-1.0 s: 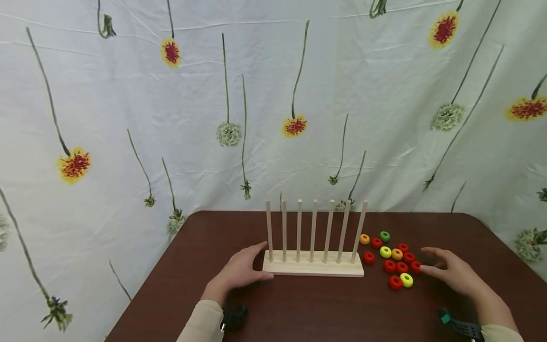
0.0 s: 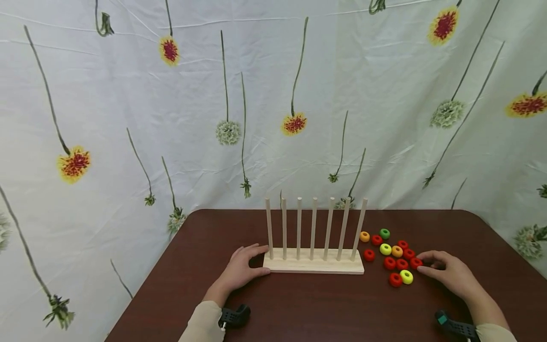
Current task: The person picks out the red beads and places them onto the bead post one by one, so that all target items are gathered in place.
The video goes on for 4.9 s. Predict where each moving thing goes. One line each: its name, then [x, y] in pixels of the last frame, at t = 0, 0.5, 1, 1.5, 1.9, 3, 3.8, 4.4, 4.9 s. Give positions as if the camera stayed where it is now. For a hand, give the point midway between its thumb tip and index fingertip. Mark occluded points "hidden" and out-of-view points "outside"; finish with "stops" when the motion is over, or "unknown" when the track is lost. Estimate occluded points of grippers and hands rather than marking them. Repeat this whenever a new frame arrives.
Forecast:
red bead: [416, 263] [417, 262] [426, 255] [425, 247] [421, 238] [400, 220] [385, 215] [377, 203] [368, 196]
right hand: [404, 261] [406, 260] [412, 254] [409, 245] [404, 237] [386, 218] [371, 215] [363, 203] [354, 196]

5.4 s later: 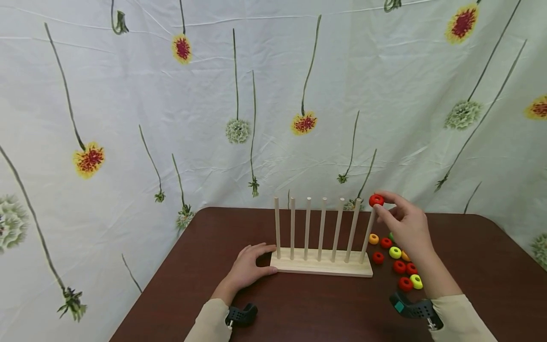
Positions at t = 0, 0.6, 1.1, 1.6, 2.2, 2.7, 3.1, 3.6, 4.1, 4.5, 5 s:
red bead: [376, 200] [372, 216] [370, 226] [367, 234] [365, 245] [362, 255] [361, 258] stops
right hand: [363, 199] [360, 213] [356, 225] [354, 233] [352, 247] [349, 256] [347, 260] [348, 256] [360, 249] [363, 254] [363, 256]

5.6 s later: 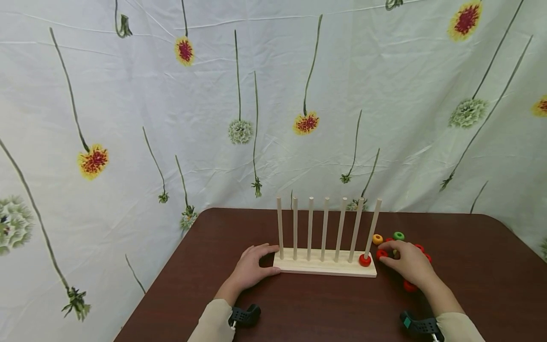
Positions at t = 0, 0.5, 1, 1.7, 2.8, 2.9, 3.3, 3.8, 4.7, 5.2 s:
red bead: [382, 255] [382, 250] [382, 243] [381, 233] [386, 213] [387, 211] [389, 202] [389, 198] [382, 196] [380, 199]
right hand: [366, 254] [367, 248] [368, 242] [368, 233] [374, 214] [375, 212] [377, 207] [377, 205] [368, 203] [367, 204]

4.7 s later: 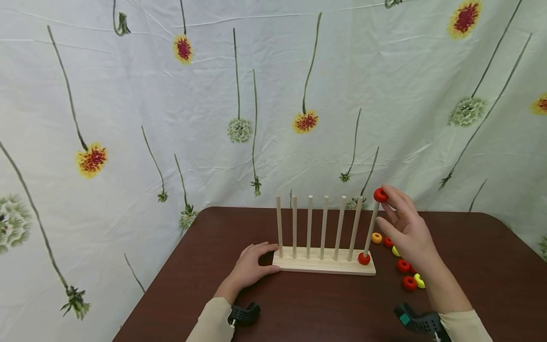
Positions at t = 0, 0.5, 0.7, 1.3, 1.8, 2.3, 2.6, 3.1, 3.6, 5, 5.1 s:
red bead: [381, 195] [380, 198] [379, 198] [378, 203] [378, 203] [375, 214] [373, 219] [371, 230] [368, 240] [365, 254] [366, 254]
right hand: [367, 202] [366, 202] [366, 202] [364, 204] [366, 204] [361, 212] [357, 217] [348, 226] [345, 232] [345, 246] [347, 244]

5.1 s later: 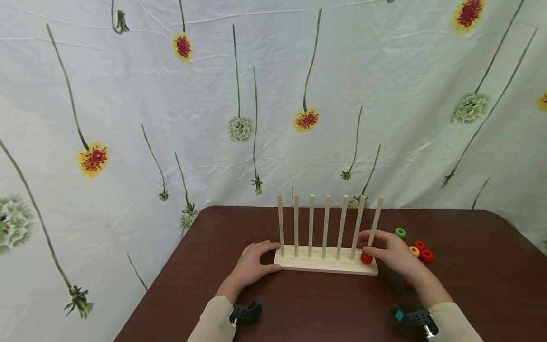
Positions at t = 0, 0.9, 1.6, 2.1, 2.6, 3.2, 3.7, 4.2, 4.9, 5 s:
red bead: [420, 245] [420, 245] [420, 245] [419, 246] [419, 245] [420, 245] [422, 243] [422, 240] [418, 234] [417, 233]
right hand: [349, 242] [397, 229] [405, 239] [406, 241] [405, 243] [405, 242] [406, 240] [405, 237] [400, 231] [399, 230]

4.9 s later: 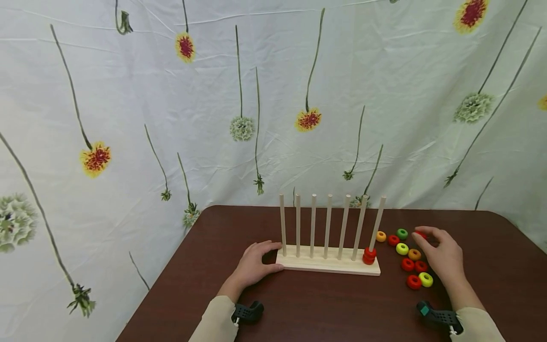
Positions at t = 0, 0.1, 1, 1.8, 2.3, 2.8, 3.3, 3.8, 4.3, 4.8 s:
red bead: [421, 235] [420, 234] [408, 219] [398, 208] [394, 198] [389, 196] [386, 196] [382, 199] [381, 212] [377, 220]
right hand: [402, 232] [401, 230] [389, 216] [380, 204] [380, 195] [375, 193] [372, 194] [369, 196] [365, 210] [363, 220]

